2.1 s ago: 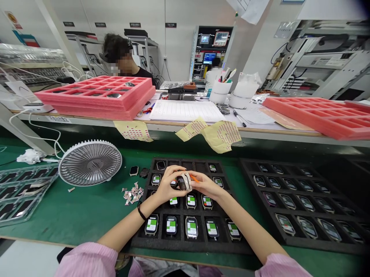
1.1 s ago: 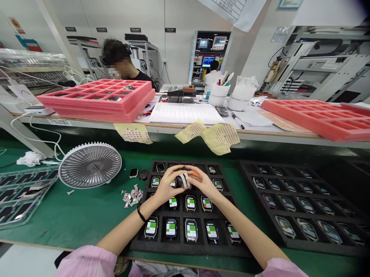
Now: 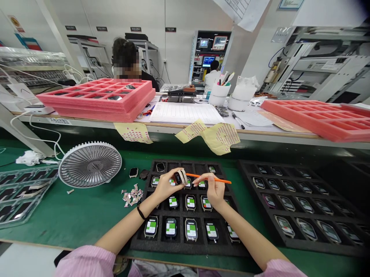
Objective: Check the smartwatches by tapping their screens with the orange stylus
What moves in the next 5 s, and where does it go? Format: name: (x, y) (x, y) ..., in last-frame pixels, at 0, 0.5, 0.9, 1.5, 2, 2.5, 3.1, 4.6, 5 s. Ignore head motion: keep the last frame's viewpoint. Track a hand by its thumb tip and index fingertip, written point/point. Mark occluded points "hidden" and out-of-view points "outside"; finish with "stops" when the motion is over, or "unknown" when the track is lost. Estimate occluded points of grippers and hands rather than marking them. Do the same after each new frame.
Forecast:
orange stylus: (209, 178) (211, 177) (209, 178) (210, 182) (195, 180) (199, 177) (201, 175) hidden hidden
dark-cased smartwatch: (177, 178) (179, 180) (180, 181) (180, 179) (180, 180) (177, 178) (175, 168) (172, 168) (172, 168)
light-rimmed smartwatch: (183, 176) (185, 178) (186, 180) (186, 178) (185, 178) (183, 176) (187, 174) (187, 169) (187, 169)
left hand: (184, 184)/(183, 169) (185, 185)/(185, 171) (186, 187)/(186, 172) (184, 185)/(185, 171) (184, 183)/(185, 171) (186, 182)/(184, 170) (177, 173)/(177, 163) (162, 178)/(158, 179) (162, 188)/(166, 176)
right hand: (210, 175)/(197, 182) (205, 173)/(194, 180) (203, 174)/(193, 181) (203, 175)/(192, 180) (181, 182)/(193, 182) (188, 174)/(196, 179) (190, 171)/(197, 176) (213, 163)/(210, 165) (212, 162)/(209, 165)

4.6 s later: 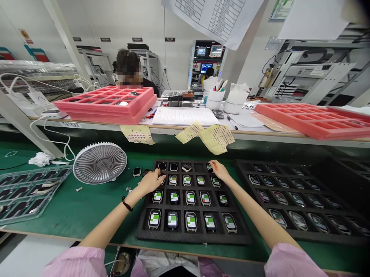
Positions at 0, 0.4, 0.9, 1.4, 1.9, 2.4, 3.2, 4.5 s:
orange stylus: hidden hidden hidden (200, 161) (197, 168) stops
light-rimmed smartwatch: hidden (161, 180) (162, 178) (176, 163) (176, 169) stops
dark-cased smartwatch: (209, 166) (210, 166) (185, 164) (189, 164) (187, 168) stops
left hand: (164, 175)/(160, 177) (164, 184)/(168, 174) (164, 182)/(165, 173) (178, 168)/(176, 158) (175, 167)/(177, 164) stops
right hand: (211, 162)/(208, 164) (210, 161)/(208, 164) (185, 158)/(184, 161) (191, 159)/(189, 160) (188, 170)/(188, 164) (189, 169)/(188, 165) (189, 168)/(189, 165) (187, 172)/(187, 165)

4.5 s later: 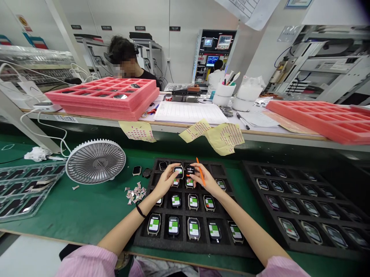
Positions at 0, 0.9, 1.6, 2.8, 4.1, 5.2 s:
right hand: (190, 175)/(191, 166) (193, 171)/(192, 169) (194, 169)/(193, 168) (189, 177)/(190, 167) (193, 170)/(196, 168) (195, 168)/(195, 167)

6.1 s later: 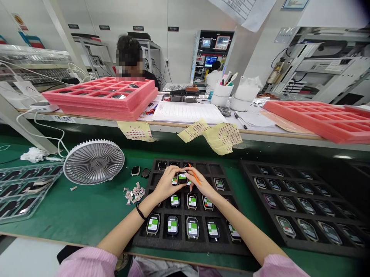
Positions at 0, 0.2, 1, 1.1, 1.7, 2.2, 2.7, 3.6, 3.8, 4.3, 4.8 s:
orange stylus: (195, 175) (193, 176) (197, 179) (196, 179) (194, 180) (208, 175) (208, 177) (207, 178) (207, 179) (208, 179) (210, 177)
right hand: (186, 174)/(184, 170) (183, 179)/(182, 170) (187, 181)/(182, 174) (186, 182)/(182, 175) (185, 179)/(181, 172) (208, 166)/(194, 176) (206, 167)/(193, 179) (205, 169)/(191, 180) (205, 170)/(191, 180) (207, 169)/(193, 180) (208, 168)/(195, 179)

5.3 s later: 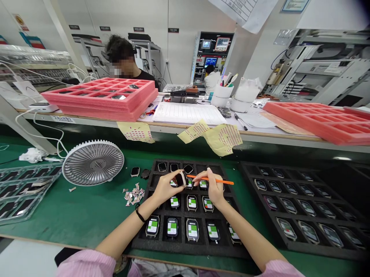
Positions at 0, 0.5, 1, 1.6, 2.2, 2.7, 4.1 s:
orange stylus: (210, 179) (211, 177) (200, 181) (200, 175) (213, 168) (224, 165) (219, 164)
light-rimmed smartwatch: (179, 179) (178, 178) (181, 177) (180, 175) (192, 171) hidden (206, 169)
left hand: (183, 185)/(184, 171) (182, 184)/(183, 170) (185, 182)/(184, 169) (185, 180)/(182, 168) (195, 177)/(194, 167) (203, 174)/(202, 169) (179, 182)/(180, 180)
right hand: (209, 169)/(195, 182) (206, 169)/(197, 180) (184, 179)/(195, 181) (190, 173)/(199, 178) (203, 162)/(211, 170) (217, 164)/(221, 168) (213, 167)/(213, 167)

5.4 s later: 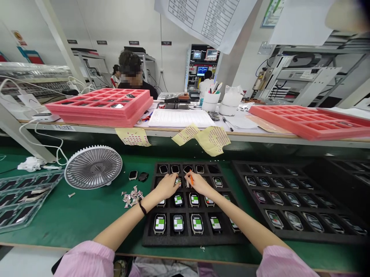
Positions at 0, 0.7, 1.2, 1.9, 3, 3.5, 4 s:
orange stylus: (188, 179) (197, 171) stops
silver smartwatch: (178, 181) (179, 174) (173, 169) stops
silver smartwatch: (190, 181) (188, 172) (186, 171) stops
left hand: (180, 182)/(180, 178) (181, 181)/(183, 169) (178, 174)/(177, 166) stops
right hand: (186, 176)/(185, 179) (190, 168)/(187, 168) (191, 173)/(189, 168) (192, 172)/(189, 171) (192, 171)/(189, 171) (192, 172)/(189, 171) (189, 178)/(188, 171)

